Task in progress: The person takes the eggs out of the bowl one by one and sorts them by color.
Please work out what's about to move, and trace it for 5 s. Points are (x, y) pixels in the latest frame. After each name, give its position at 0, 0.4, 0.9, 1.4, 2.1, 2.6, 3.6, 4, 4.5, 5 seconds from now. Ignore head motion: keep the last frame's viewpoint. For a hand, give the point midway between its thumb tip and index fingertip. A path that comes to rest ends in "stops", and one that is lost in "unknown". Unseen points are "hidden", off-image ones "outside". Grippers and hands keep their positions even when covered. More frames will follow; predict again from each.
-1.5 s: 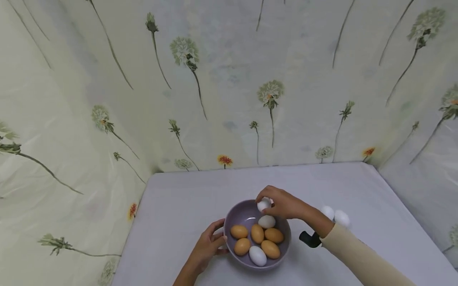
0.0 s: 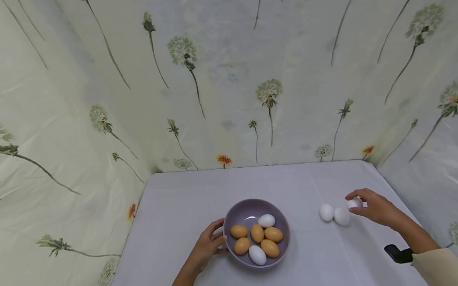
white egg: (355, 204) (357, 210) (356, 214) (356, 218) (355, 220) (355, 220) (361, 225) (364, 228) stops
right hand: (352, 203) (354, 208) (353, 213) (354, 216) (353, 217) (352, 216) (313, 196) (287, 201) (269, 210) (266, 212)

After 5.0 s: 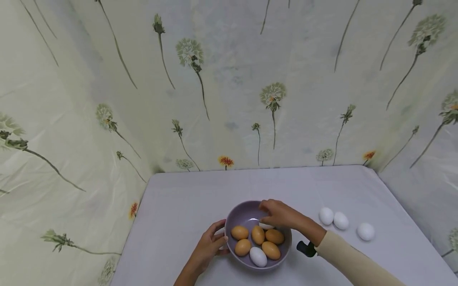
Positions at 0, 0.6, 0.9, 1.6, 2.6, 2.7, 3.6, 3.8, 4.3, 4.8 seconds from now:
white egg: (267, 224) (263, 223) (260, 223) (254, 223) (251, 225) (251, 225) (262, 213) (267, 211) (300, 201) (346, 204)
right hand: (268, 213) (266, 219) (264, 222) (258, 224) (255, 225) (255, 224) (266, 212) (271, 210) (302, 201) (343, 203)

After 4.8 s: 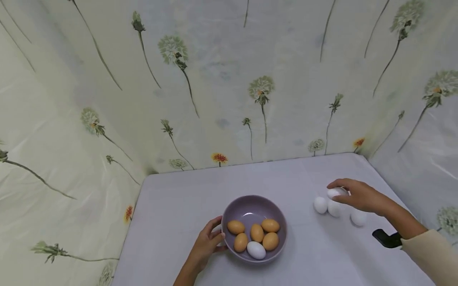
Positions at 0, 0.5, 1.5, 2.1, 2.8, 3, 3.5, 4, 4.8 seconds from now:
white egg: (337, 193) (369, 208) (378, 221) (376, 224) stops
right hand: (334, 192) (365, 204) (373, 218) (370, 221) (368, 221) (369, 220) (361, 204) (314, 196) (269, 213)

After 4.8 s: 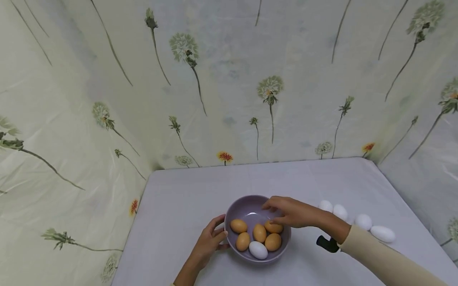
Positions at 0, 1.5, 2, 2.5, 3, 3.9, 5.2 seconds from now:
white egg: (258, 250) (258, 250) (258, 249) (258, 250) (258, 250) (258, 250) (265, 235)
right hand: (274, 214) (258, 242) (258, 244) (256, 246) (261, 253) (267, 252) (270, 238)

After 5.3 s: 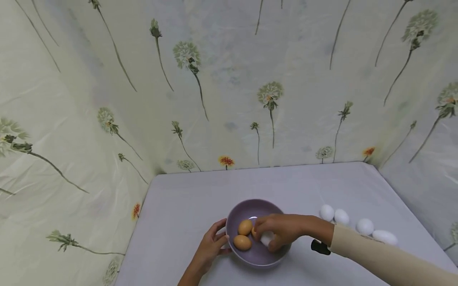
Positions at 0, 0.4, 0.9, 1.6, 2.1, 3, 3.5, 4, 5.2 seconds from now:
white egg: (268, 238) (275, 234) (291, 226) (334, 225) (379, 227) (405, 235) (398, 236) (393, 239) (390, 239)
right hand: (273, 241) (279, 236) (293, 227) (332, 226) (374, 226) (398, 232) (391, 231) (387, 232) (385, 224)

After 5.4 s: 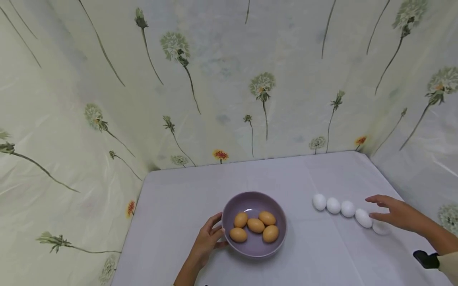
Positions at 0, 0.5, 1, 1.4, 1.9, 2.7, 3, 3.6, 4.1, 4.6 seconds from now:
right hand: (370, 206) (334, 195) (305, 193) (283, 195) (261, 205) (245, 214) (244, 217) (241, 221) stops

